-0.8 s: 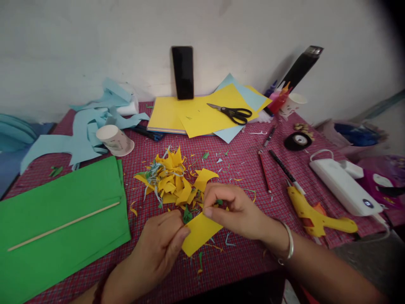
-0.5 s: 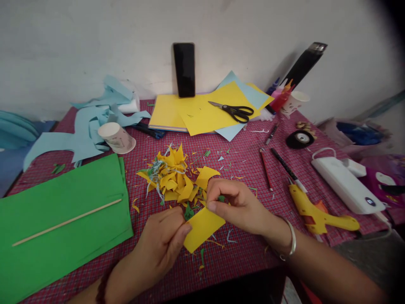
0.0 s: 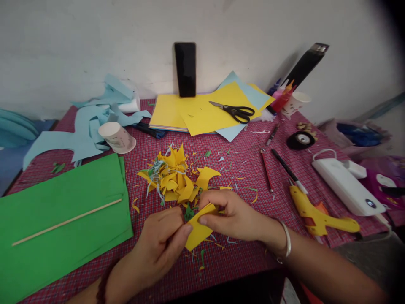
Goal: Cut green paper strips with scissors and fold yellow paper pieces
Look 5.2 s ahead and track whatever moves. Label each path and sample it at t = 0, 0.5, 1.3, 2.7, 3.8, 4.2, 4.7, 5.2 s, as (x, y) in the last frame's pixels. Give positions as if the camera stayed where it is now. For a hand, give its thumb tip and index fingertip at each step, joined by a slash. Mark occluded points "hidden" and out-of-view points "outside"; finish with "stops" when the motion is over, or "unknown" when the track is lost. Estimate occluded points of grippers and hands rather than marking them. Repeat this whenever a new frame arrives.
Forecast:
small yellow paper square: (198, 228) (200, 232) (198, 219) (187, 211) (181, 205) (195, 219) (196, 231) (195, 226)
left hand: (187, 225)/(179, 244) (190, 228)/(184, 244) (186, 224)/(183, 241) (177, 203)/(179, 216) (189, 213)/(191, 220) (195, 228)/(188, 243) (196, 237)/(181, 247) (183, 205)/(173, 225)
right hand: (200, 222)/(204, 221) (199, 227)/(203, 230) (201, 228)/(201, 225) (202, 209)/(208, 216) (204, 203)/(199, 196) (197, 224)/(202, 219) (200, 230)/(204, 230) (205, 212)/(210, 214)

